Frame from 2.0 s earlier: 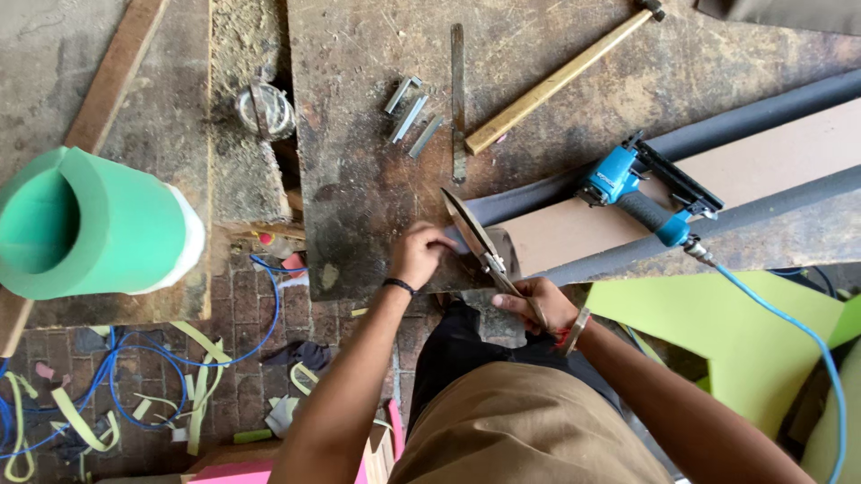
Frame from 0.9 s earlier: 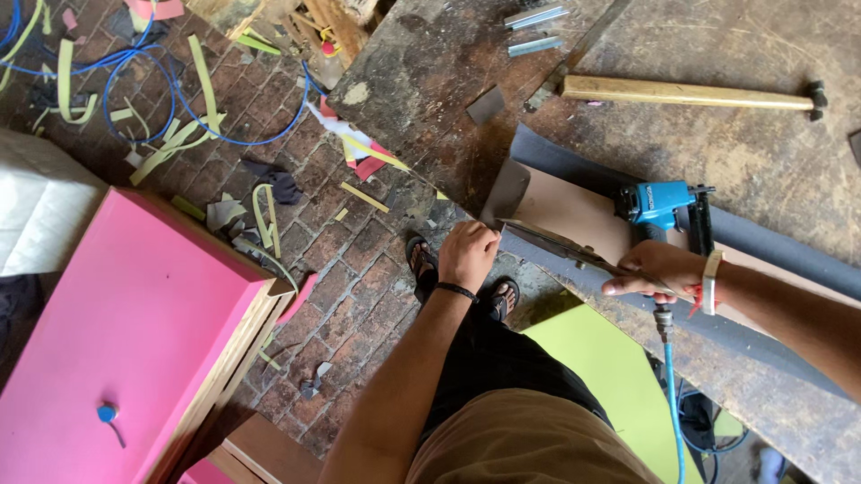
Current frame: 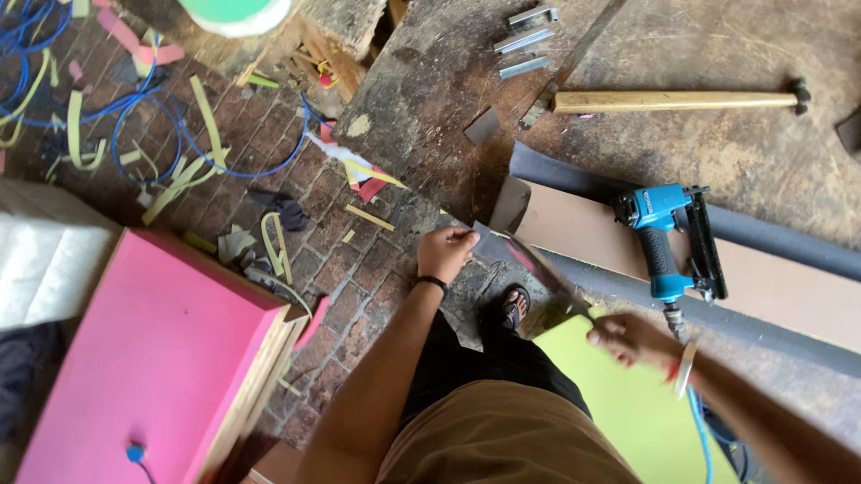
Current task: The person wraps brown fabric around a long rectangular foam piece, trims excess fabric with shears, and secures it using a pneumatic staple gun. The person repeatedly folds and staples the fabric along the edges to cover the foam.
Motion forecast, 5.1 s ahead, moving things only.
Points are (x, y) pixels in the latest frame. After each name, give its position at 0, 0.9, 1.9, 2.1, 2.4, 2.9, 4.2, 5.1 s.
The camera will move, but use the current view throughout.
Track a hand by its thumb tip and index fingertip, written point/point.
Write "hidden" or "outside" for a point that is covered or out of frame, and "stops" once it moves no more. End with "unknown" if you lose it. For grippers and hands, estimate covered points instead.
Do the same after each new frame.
large metal shears: (562, 292) (476, 303) (604, 379) (640, 421) (676, 455) (708, 450) outside outside
blue pneumatic staple gun: (669, 239) (669, 239) (669, 239) (669, 239) (669, 239) (679, 220) outside outside
long foam board wrapped in brown fabric: (693, 266) (720, 296) (738, 298) (673, 264) (686, 270) (686, 270) (724, 281) (691, 306)
left hand: (475, 236)/(472, 238) (476, 250)/(475, 253) (449, 185)/(446, 192) (387, 150)/(373, 154) (503, 201)/(481, 191) (563, 196)/(550, 228) (804, 364)/outside (797, 432)/(774, 435)
right hand: (587, 337)/(588, 336) (462, 330)/(456, 348) (583, 418)/(567, 443) (612, 451)/(592, 473) (654, 477)/outside (684, 472)/outside outside outside

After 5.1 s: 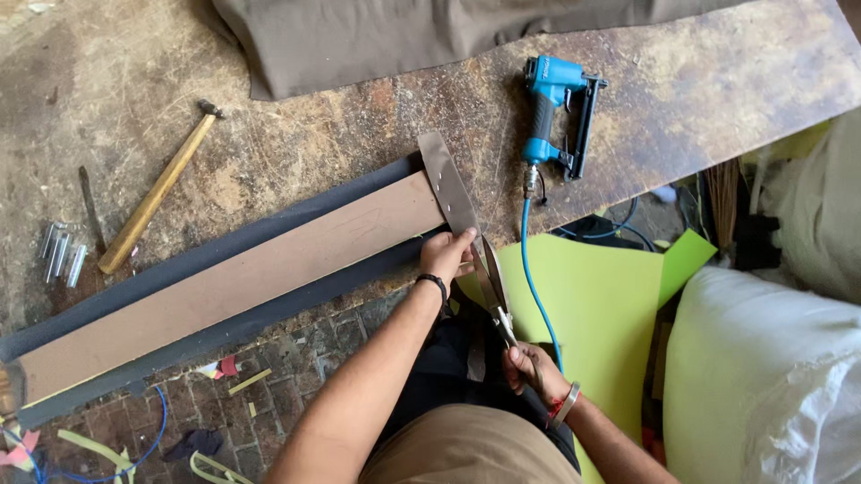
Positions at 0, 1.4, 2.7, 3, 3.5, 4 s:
large metal shears: (500, 316) (554, 298) (475, 287) (460, 330) (417, 308) (416, 300)
long foam board wrapped in brown fabric: (249, 276) (243, 292) (232, 301) (232, 301) (303, 310) (305, 299)
small brown fabric scrap: hidden hidden (451, 285) (550, 289) (595, 305) (595, 305)
left hand: (471, 232)/(466, 249) (459, 264)/(461, 268) (440, 280)/(440, 293) (510, 334)/(519, 303) (467, 237)/(456, 237) (467, 234)/(454, 236)
right hand: (510, 349)/(512, 368) (601, 303)/(614, 326) (506, 313)/(522, 331) (464, 351)/(471, 378) (397, 332)/(387, 352) (397, 319)/(388, 341)

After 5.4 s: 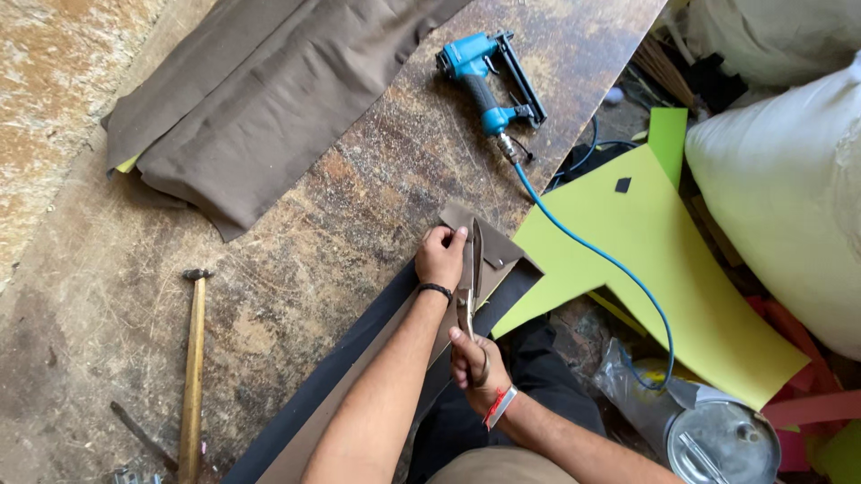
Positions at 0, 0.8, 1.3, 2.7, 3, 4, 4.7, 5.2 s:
large metal shears: (467, 301) (462, 308) (466, 308) (472, 204) (394, 163) (382, 160) stops
long foam board wrapped in brown fabric: (377, 370) (379, 366) (378, 367) (312, 421) (312, 421) (321, 398) (389, 334) (376, 342)
small brown fabric scrap: hidden hidden hidden (420, 230) (360, 380) hidden hidden hidden
left hand: (464, 229)/(453, 238) (466, 232)/(456, 241) (465, 234)/(455, 241) (429, 244)/(424, 255) (372, 383)/(366, 398) (370, 240)/(378, 234) (467, 232)/(476, 238) (481, 241)/(477, 251)
right hand: (454, 330)/(465, 356) (450, 333)/(458, 361) (457, 333)/(461, 360) (504, 232)/(535, 236) (424, 188)/(449, 180) (440, 228)/(440, 195) (464, 263)/(491, 241) (468, 256)/(470, 271)

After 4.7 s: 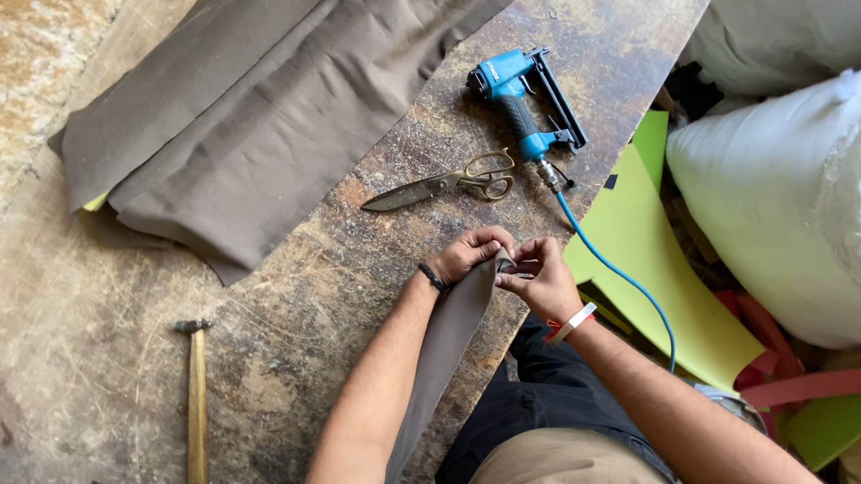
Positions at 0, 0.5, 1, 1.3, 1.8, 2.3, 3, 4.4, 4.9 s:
blue pneumatic staple gun: (525, 102) (525, 102) (525, 102) (525, 102) (512, 89) (508, 251) (532, 148) (532, 97) (525, 95)
long foam board wrapped in brown fabric: (437, 363) (425, 373) (411, 373) (421, 358) (340, 446) (326, 473) (326, 468) (324, 332) (359, 233)
left hand: (501, 246)/(509, 251) (516, 255)/(510, 264) (477, 243)/(479, 233) (472, 244)/(466, 236) (465, 243)/(456, 234) (455, 246)/(455, 231) (449, 272)/(425, 245) (325, 375)/(308, 335) (309, 386)/(277, 372)
right hand: (498, 277)/(523, 253) (506, 271)/(508, 287) (485, 253)/(482, 262) (481, 242)/(473, 249) (498, 124)/(513, 79) (511, 282)/(521, 288) (535, 180)/(545, 139) (398, 206)/(361, 192) (505, 123)/(502, 77)

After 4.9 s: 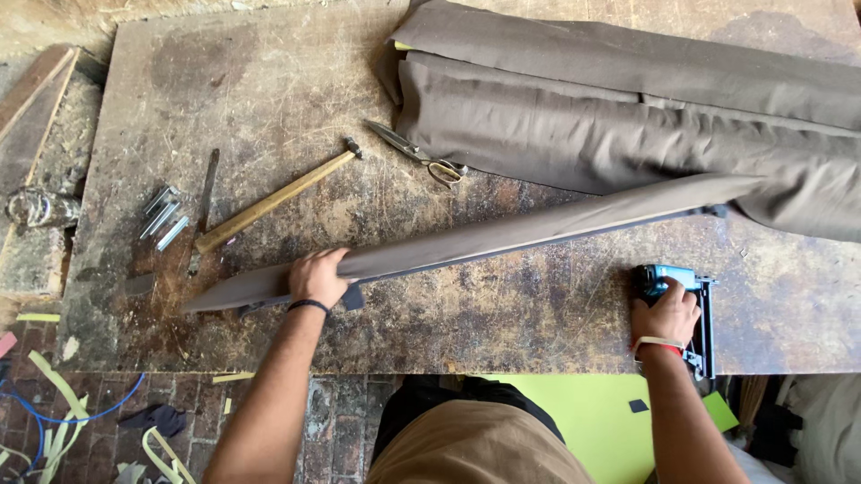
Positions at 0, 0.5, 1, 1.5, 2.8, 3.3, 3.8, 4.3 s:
blue pneumatic staple gun: (673, 307) (576, 296) (514, 317) (514, 317) (514, 317) (514, 317) (446, 323) (333, 311)
long foam board wrapped in brown fabric: (478, 245) (536, 238) (449, 252) (450, 260) (459, 253) (507, 251) (481, 252) (467, 259)
left hand: (348, 278)/(346, 250) (395, 272)/(393, 243) (286, 317)/(301, 275) (316, 294)/(322, 289) (318, 285)/(333, 262) (329, 283)/(337, 268) (323, 282)/(329, 268) (322, 284)/(327, 273)
right hand: (637, 304)/(671, 279) (559, 307)/(560, 281) (319, 316)/(307, 280) (303, 284)/(299, 276) (318, 287)/(323, 287) (433, 297)/(453, 283) (432, 334)/(464, 326) (340, 335)/(361, 331)

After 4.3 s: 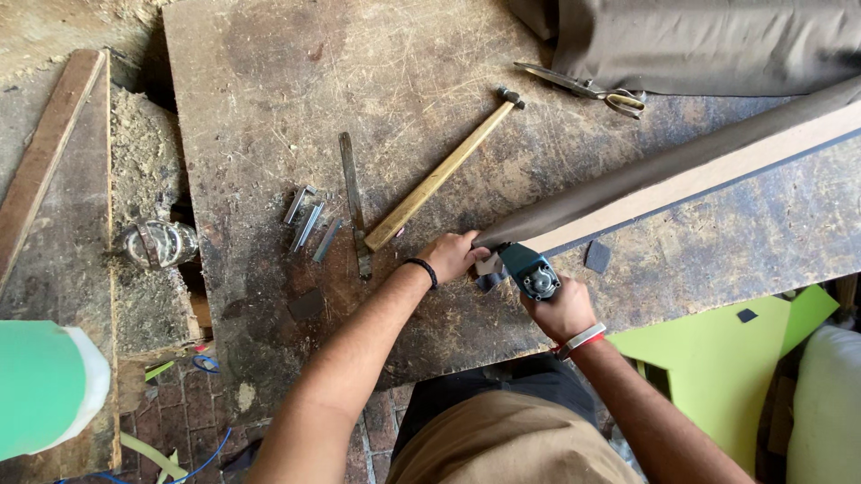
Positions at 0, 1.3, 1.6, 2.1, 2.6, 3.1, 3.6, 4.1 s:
blue pneumatic staple gun: (529, 273) (700, 271) (701, 254) (729, 262) stops
long foam board wrapped in brown fabric: (673, 181) (721, 172) (731, 170) (738, 177) (624, 121) (548, 151) (470, 286) (516, 271)
left hand: (487, 251)/(477, 241) (491, 261)/(477, 239) (487, 278)/(476, 250) (433, 254)/(422, 246) (616, 262)/(586, 229) (532, 183)/(500, 148) (449, 313)/(433, 281) (551, 280)/(531, 223)
right hand: (528, 299)/(542, 290) (665, 293)/(682, 242) (694, 269)/(703, 227) (740, 195)/(734, 162) (648, 82)/(647, 62) (584, 119)/(559, 119) (581, 234)/(604, 215) (616, 174)/(647, 136)

